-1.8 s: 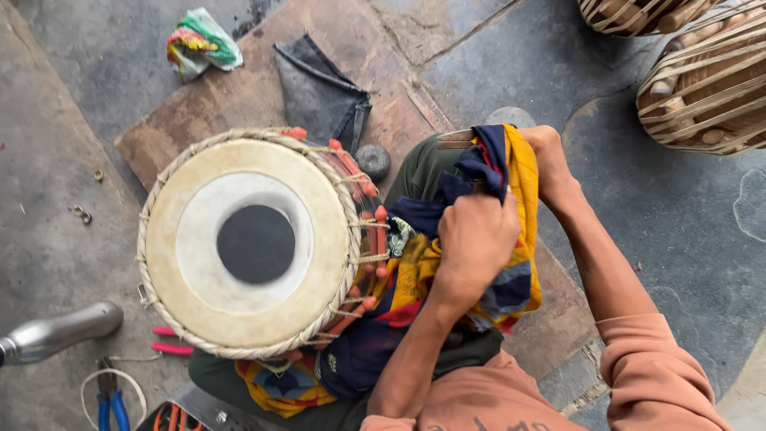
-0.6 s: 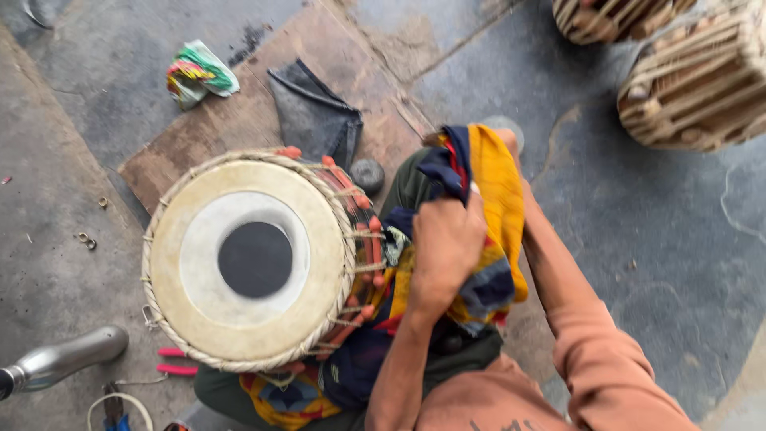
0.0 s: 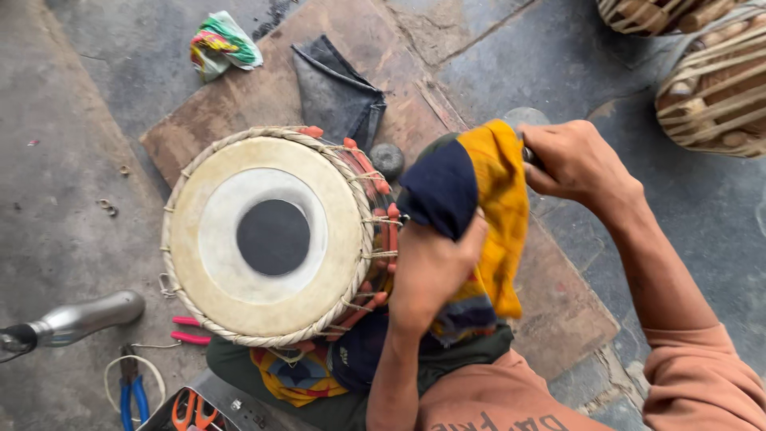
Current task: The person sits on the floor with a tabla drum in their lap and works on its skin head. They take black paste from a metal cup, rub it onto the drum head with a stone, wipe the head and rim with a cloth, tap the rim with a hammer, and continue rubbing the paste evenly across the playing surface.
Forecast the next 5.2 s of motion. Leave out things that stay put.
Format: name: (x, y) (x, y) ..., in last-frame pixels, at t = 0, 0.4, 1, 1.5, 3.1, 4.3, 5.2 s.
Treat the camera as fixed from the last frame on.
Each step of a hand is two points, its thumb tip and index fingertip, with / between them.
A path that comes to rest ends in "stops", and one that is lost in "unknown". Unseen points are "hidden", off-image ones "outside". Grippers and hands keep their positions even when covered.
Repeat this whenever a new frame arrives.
yellow and navy patterned cloth: (467, 221) (485, 242) (495, 238) (504, 233) (430, 134) (308, 123) (201, 152)
left hand: (481, 209)/(473, 199) (492, 237)/(465, 225) (465, 226)/(435, 196) (507, 180)/(486, 201) (217, 59)/(185, 42) (190, 237)/(183, 217) (358, 257)/(310, 190)
right hand: (520, 156)/(529, 142) (517, 172)/(521, 163) (506, 183)/(514, 165) (502, 134)/(512, 130) (567, 145)/(559, 153) outside (462, 341)/(449, 310)

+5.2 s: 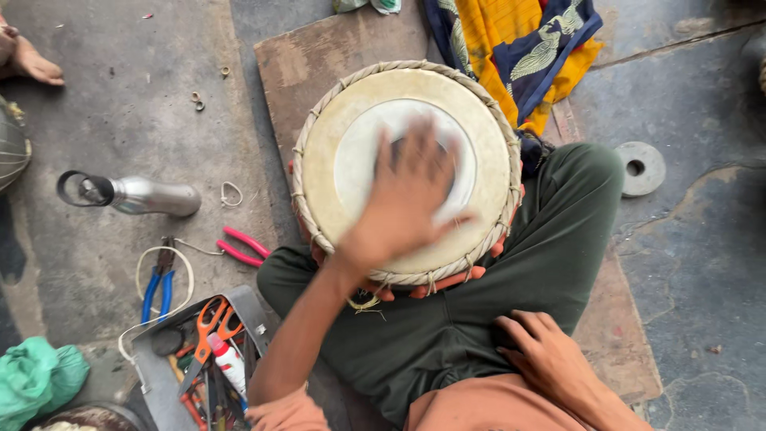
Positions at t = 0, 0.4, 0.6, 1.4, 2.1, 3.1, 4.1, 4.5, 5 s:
tabla drum with cream head and orange lacing: (407, 174) (407, 174) (407, 174) (407, 174) (402, 173) (408, 147) (406, 156) (407, 155) (405, 150)
smooth black rubbing stone: (507, 336) (504, 275) (469, 262) (477, 256) (431, 104) (397, 204) (448, 132) hidden hidden
left hand: (464, 226)/(440, 146) (456, 314)/(465, 277) (468, 288)/(444, 230) (464, 278)/(472, 270) (372, 262)/(361, 222) (379, 242)/(370, 208) (383, 240)/(378, 210) (388, 243)/(382, 209) (389, 243)/(357, 210)
right hand: (506, 347)/(504, 314) (507, 299)/(503, 256) (512, 272)/(481, 236) (513, 175)/(484, 181) (416, 107)/(414, 107) (409, 188)/(406, 172) (428, 164)/(432, 150) (411, 202)/(413, 183) (410, 208)/(412, 186)

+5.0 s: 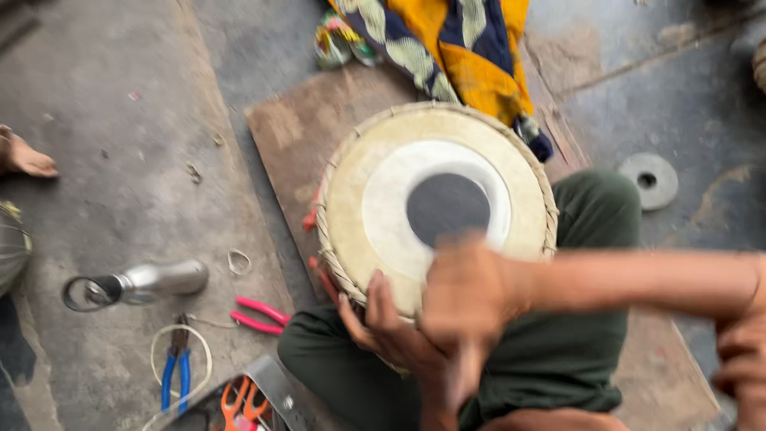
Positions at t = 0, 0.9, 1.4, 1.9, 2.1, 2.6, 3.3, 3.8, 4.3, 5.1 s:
tabla drum with cream head and orange lacing: (436, 218) (434, 216) (426, 231) (428, 233) (428, 233) (428, 233) (430, 226) (430, 225) (433, 223) (404, 228)
smooth black rubbing stone: hidden hidden hidden (571, 165) (561, 197) (518, 238) (432, 201) (369, 174) hidden hidden
left hand: (433, 316)/(393, 285) (433, 299)/(395, 305) (418, 325)/(372, 331) (463, 359)/(431, 310) (450, 414)/(393, 373) (480, 337)/(431, 315) (424, 198)/(405, 201) (444, 175)/(427, 165) (496, 227)/(484, 215) (448, 143)/(435, 137)
right hand: (446, 272)/(440, 243) (404, 146)/(415, 134) (421, 138)/(427, 132) (644, 73)/(587, 110) (648, 105)/(583, 144) (510, 188)/(499, 196) (474, 134)/(437, 117) (476, 119)/(452, 113) (468, 117)/(460, 121) (476, 95)/(464, 116)

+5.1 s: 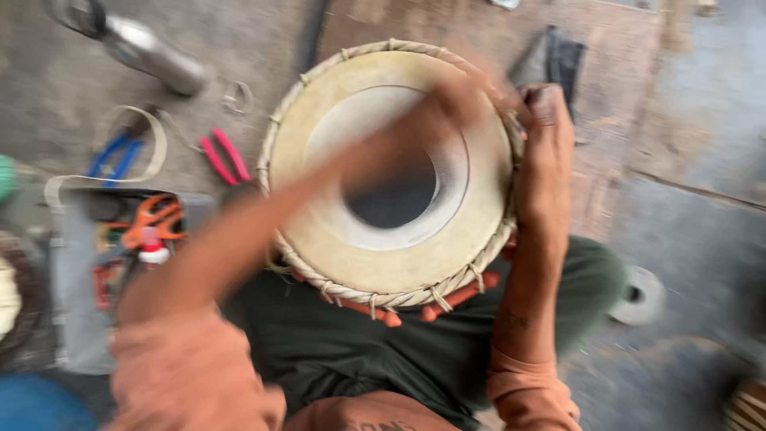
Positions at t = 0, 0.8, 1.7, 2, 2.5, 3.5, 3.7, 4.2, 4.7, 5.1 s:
tabla drum with cream head and orange lacing: (390, 174) (399, 173) (376, 170) (365, 174) (379, 193) (405, 204) (405, 204) (405, 204) (420, 198) (425, 191)
yellow and navy patterned cloth: (538, 46) (538, 46) (538, 46) (538, 46) (538, 46) (637, 225) (648, 319) (471, 357) (423, 364) (423, 364)
right hand: (550, 102)/(523, 116) (611, 100)/(543, 104) (594, 119)/(545, 97) (585, 120)/(542, 103) (570, 118)/(543, 114) (657, 281)/(665, 285) (579, 356)/(587, 332) (339, 384)/(328, 347) (558, 144)/(555, 76) (525, 118)/(504, 110)

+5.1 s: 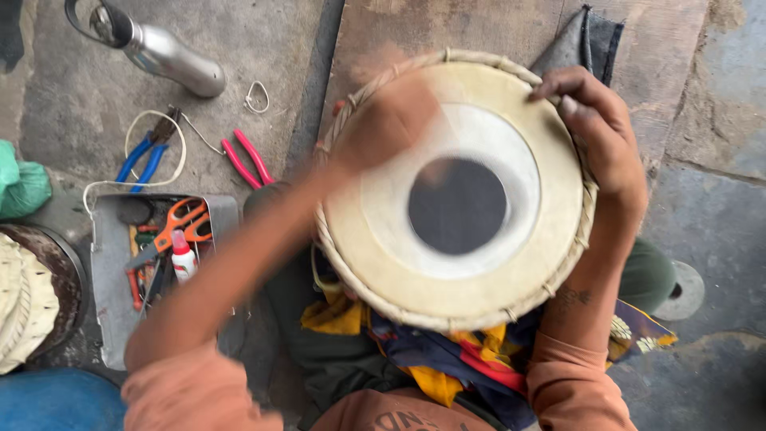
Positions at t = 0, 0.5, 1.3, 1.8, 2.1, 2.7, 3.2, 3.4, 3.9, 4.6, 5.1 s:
tabla drum with cream head and orange lacing: (455, 189) (454, 189) (453, 188) (455, 196) (451, 196) (457, 203) (461, 204) (455, 197) (451, 203) (452, 220) (447, 202)
right hand: (562, 109)/(538, 101) (585, 103)/(558, 106) (595, 107)/(566, 108) (589, 118)/(569, 115) (590, 121)/(567, 124) (606, 124)/(580, 136) (618, 110)/(588, 134) (606, 121)/(583, 134) (604, 133)/(584, 141) (510, 204)/(523, 167) (360, 282)/(359, 262)

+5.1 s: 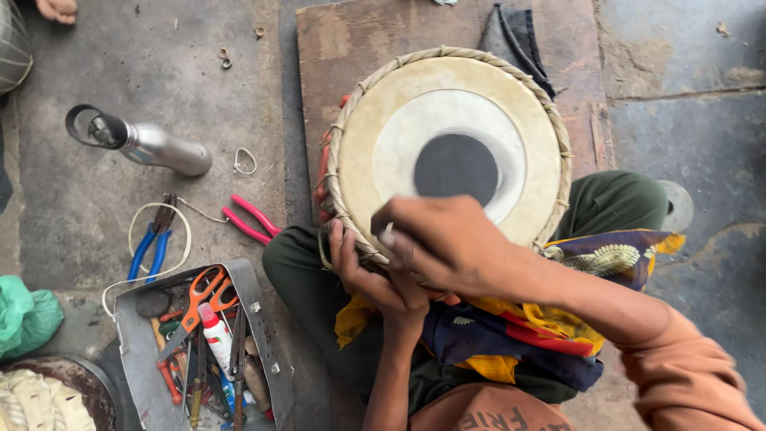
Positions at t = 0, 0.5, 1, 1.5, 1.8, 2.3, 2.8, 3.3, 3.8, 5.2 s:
tabla drum with cream head and orange lacing: (448, 165) (468, 143) (484, 125) (487, 115) (494, 108) (512, 113) (451, 142) (447, 145) (447, 148) (463, 165)
left hand: (391, 259)/(345, 236) (430, 256)/(406, 210) (439, 223)/(407, 193) (449, 206)/(404, 186) (457, 200)/(406, 175) (450, 195)/(383, 155) (390, 225)/(357, 183) (382, 240)/(363, 197) (385, 239)/(355, 198) (393, 163)/(350, 106)
right hand: (399, 249)/(393, 233) (454, 242)/(454, 223) (472, 217)/(474, 195) (454, 140)/(459, 118) (438, 153)/(440, 129) (501, 142)/(509, 118) (592, 253)/(586, 230) (544, 294)/(519, 221) (541, 298)/(525, 208) (531, 293)/(537, 217)

